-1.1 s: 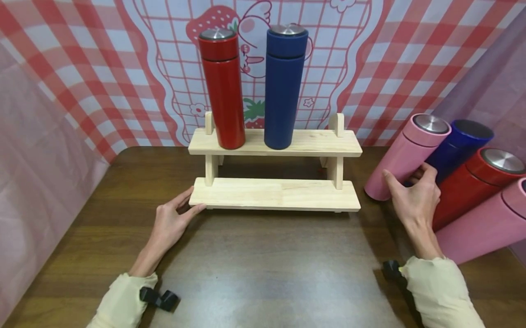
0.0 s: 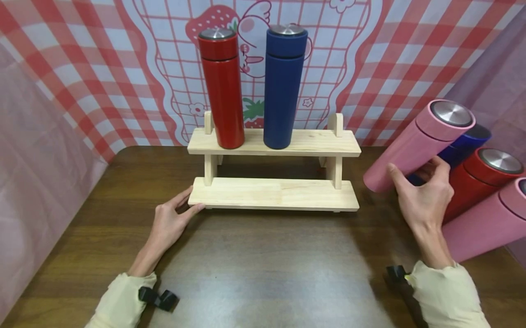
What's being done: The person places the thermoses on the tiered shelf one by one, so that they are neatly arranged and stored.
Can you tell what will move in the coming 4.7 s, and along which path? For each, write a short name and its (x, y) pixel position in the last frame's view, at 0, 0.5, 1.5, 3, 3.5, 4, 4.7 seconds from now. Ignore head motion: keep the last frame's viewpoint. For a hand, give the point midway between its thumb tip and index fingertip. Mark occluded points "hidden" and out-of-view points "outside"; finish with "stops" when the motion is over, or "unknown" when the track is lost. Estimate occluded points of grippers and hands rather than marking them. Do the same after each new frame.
pink thermos: (415, 149) (420, 139) (411, 124) (376, 100) (360, 95) (344, 92) (337, 91)
right hand: (409, 158) (412, 151) (401, 139) (369, 117) (356, 108) (345, 102) (339, 99)

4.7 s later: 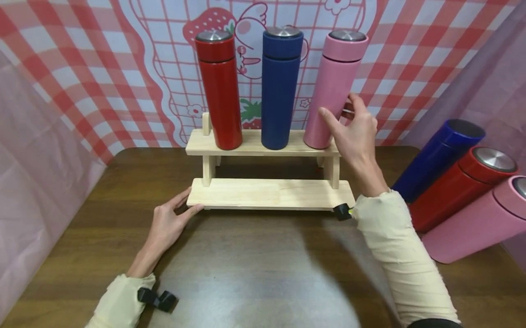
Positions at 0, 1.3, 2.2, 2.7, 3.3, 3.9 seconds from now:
right hand: (336, 100) (354, 161) (388, 198) (412, 217) (446, 233) (487, 241)

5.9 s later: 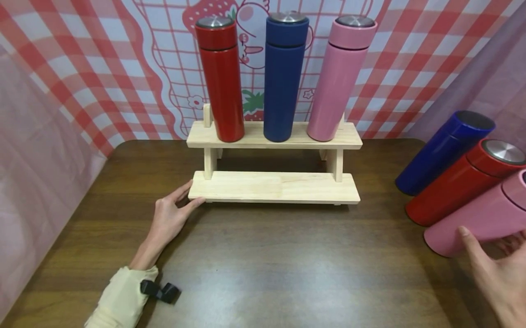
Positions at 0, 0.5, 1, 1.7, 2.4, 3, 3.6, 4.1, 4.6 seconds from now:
pink thermos: (486, 215) (487, 218) (484, 217) (468, 206) (449, 195) (419, 186) (389, 178) (367, 173) (344, 168)
right hand: (485, 218) (483, 222) (483, 222) (461, 218) (444, 211) (413, 200) (384, 195) (363, 188) (339, 183)

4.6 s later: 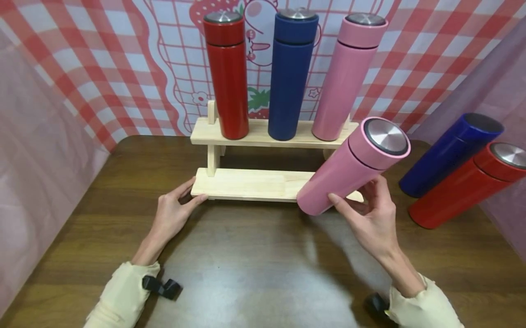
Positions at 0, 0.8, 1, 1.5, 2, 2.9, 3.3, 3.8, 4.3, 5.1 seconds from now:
pink thermos: (350, 169) (313, 161) (305, 160) (287, 156) (267, 152) (240, 148) (230, 147) (225, 147) stops
right hand: (345, 183) (314, 177) (307, 176) (289, 171) (272, 166) (249, 160) (241, 157) (237, 155) (241, 158) (275, 176)

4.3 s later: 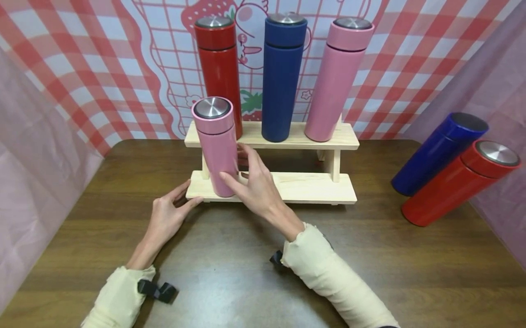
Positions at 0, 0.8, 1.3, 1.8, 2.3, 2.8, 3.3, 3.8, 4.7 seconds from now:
right hand: (235, 159) (269, 177) (296, 181) (325, 186) (354, 196) (386, 201) (414, 209) (444, 211) (453, 200)

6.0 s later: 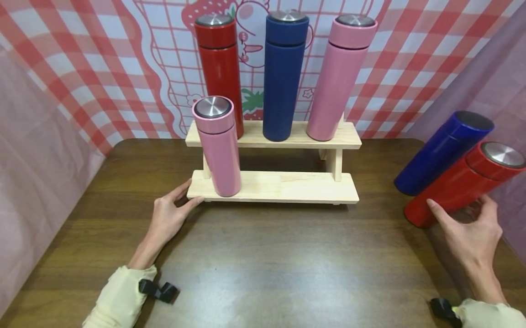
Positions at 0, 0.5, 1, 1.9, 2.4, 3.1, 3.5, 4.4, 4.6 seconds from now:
red thermos: (461, 185) (461, 185) (455, 179) (433, 170) (409, 167) (377, 165) (362, 165) (333, 161) (329, 159)
right hand: (453, 194) (450, 195) (443, 191) (420, 184) (398, 183) (369, 182) (357, 181) (331, 176) (327, 175)

